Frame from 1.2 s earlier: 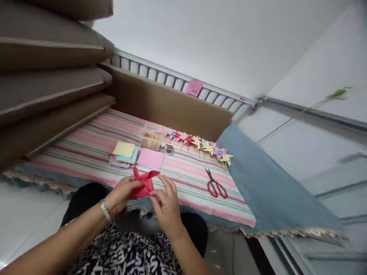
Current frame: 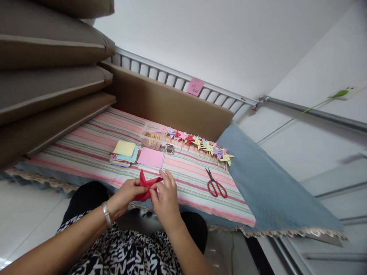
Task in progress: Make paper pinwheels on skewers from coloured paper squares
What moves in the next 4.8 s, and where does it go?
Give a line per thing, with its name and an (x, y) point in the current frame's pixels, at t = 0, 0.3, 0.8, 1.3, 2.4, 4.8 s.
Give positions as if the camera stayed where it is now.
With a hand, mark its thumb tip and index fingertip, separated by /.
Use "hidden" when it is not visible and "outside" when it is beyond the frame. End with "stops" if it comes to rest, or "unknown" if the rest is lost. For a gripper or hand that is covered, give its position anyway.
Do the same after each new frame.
red paper pinwheel: (147, 186) (147, 187) (145, 186) (147, 185) (145, 165) hidden
left hand: (151, 189)/(150, 189) (151, 189)/(150, 188) (151, 188)/(150, 188) (148, 186)/(147, 186) (148, 165)/(145, 168) unknown
right hand: (155, 189)/(151, 190) (155, 189)/(151, 191) (153, 189)/(149, 190) (154, 187)/(155, 183) (163, 174)/(160, 176) (167, 150)/(169, 149)

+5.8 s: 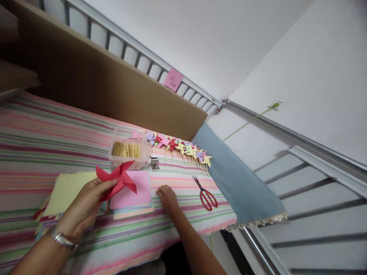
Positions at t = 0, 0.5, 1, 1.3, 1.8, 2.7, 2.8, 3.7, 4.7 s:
red paper pinwheel: (118, 180) (116, 179) (119, 180) (118, 179) (122, 183) (123, 183) (124, 183) (123, 183) (124, 187)
left hand: (121, 179)/(120, 181) (119, 179)/(117, 180) (121, 179)/(119, 180) (120, 179)/(119, 179) (127, 182)/(126, 180) (127, 183)/(130, 178) (128, 183)/(130, 178) (128, 183)/(131, 178) (129, 186)/(130, 184)
right hand: (160, 191)/(157, 195) (162, 193)/(158, 194) (159, 194)/(156, 197) (157, 189)/(154, 192) (129, 188)/(126, 188) (130, 187)/(127, 187) stops

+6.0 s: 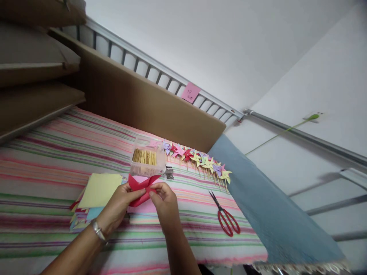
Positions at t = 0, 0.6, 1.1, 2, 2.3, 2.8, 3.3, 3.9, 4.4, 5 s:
red paper pinwheel: (143, 189) (147, 191) (147, 192) (148, 192) (146, 194) (146, 194) (122, 176) (109, 169) (119, 174) (116, 187)
wooden skewer: hidden hidden hidden hidden hidden hidden hidden hidden (153, 150) (165, 212)
left hand: (148, 189)/(147, 186) (149, 190)/(150, 185) (150, 191)/(151, 185) (146, 192)/(150, 194) (145, 193)/(151, 195) (145, 194)/(149, 198) (123, 177)/(123, 173) (111, 166)/(112, 165) (121, 173)/(123, 171) (120, 186)/(124, 180)
right hand: (152, 191)/(151, 189) (159, 186)/(155, 189) (159, 188)/(154, 192) (161, 190)/(163, 188) (153, 190)/(154, 190) (151, 189)/(152, 188) (157, 162)/(154, 161) (141, 160)/(143, 160) (153, 149)/(151, 150) (153, 225)/(155, 192)

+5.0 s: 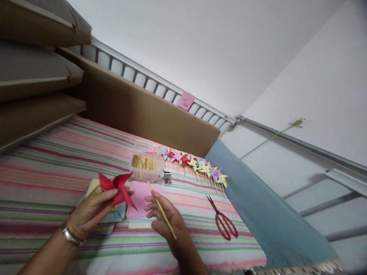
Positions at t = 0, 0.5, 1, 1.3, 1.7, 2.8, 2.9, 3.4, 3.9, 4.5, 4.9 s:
red paper pinwheel: (118, 189) (127, 202) (135, 210) (135, 206) (134, 205) (133, 203) (133, 203) (133, 203) (133, 202) (127, 197) (121, 192)
wooden skewer: (163, 212) (158, 200) (143, 197) (140, 197) (137, 197) (131, 195) (131, 195) (130, 195) (134, 197) (138, 200) (140, 202)
left hand: (121, 188)/(124, 184) (129, 200)/(127, 198) (135, 208)/(134, 213) (133, 204)/(133, 208) (130, 203)/(131, 205) (128, 200)/(130, 201) (127, 201)/(129, 201) (128, 201)/(129, 203) (129, 199)/(125, 203) (124, 196)/(120, 197) (121, 190)/(117, 189)
right hand: (152, 223)/(154, 193) (154, 197)/(147, 195) (148, 199)/(142, 205) (145, 202)/(141, 204) (145, 203)/(138, 206) (140, 201)/(137, 202) (140, 201)/(137, 202) (140, 202)/(138, 205) (139, 204)/(136, 207) (139, 204)/(135, 204) (144, 208)/(141, 203)

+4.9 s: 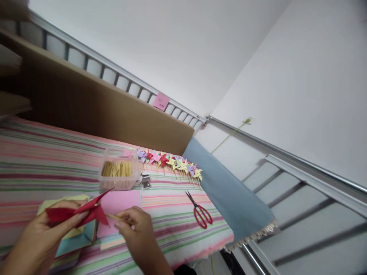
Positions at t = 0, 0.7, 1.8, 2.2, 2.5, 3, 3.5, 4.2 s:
red paper pinwheel: (86, 211) (94, 198) (110, 185) (108, 184) (107, 185) (93, 210) (91, 212) (87, 209)
wooden skewer: (113, 217) (108, 222) (118, 213) (117, 215) (116, 217) (116, 230) (118, 226) (119, 202)
silver thumbtack: hidden (94, 198) (111, 185) (110, 183) (107, 185) (93, 210) (93, 212) hidden
left hand: (86, 208)/(81, 208) (86, 199)/(88, 188) (93, 209)/(97, 208) (81, 203)/(84, 190) (70, 195)/(72, 183) (93, 212)/(99, 203) (94, 211)/(97, 207) (95, 204)/(96, 202)
right hand: (118, 224)/(114, 218) (113, 236)/(111, 243) (120, 230)/(118, 236) (117, 228)/(118, 235) (117, 231)/(118, 236) (124, 241)/(124, 245) (127, 232)/(127, 237) (130, 206)/(128, 195)

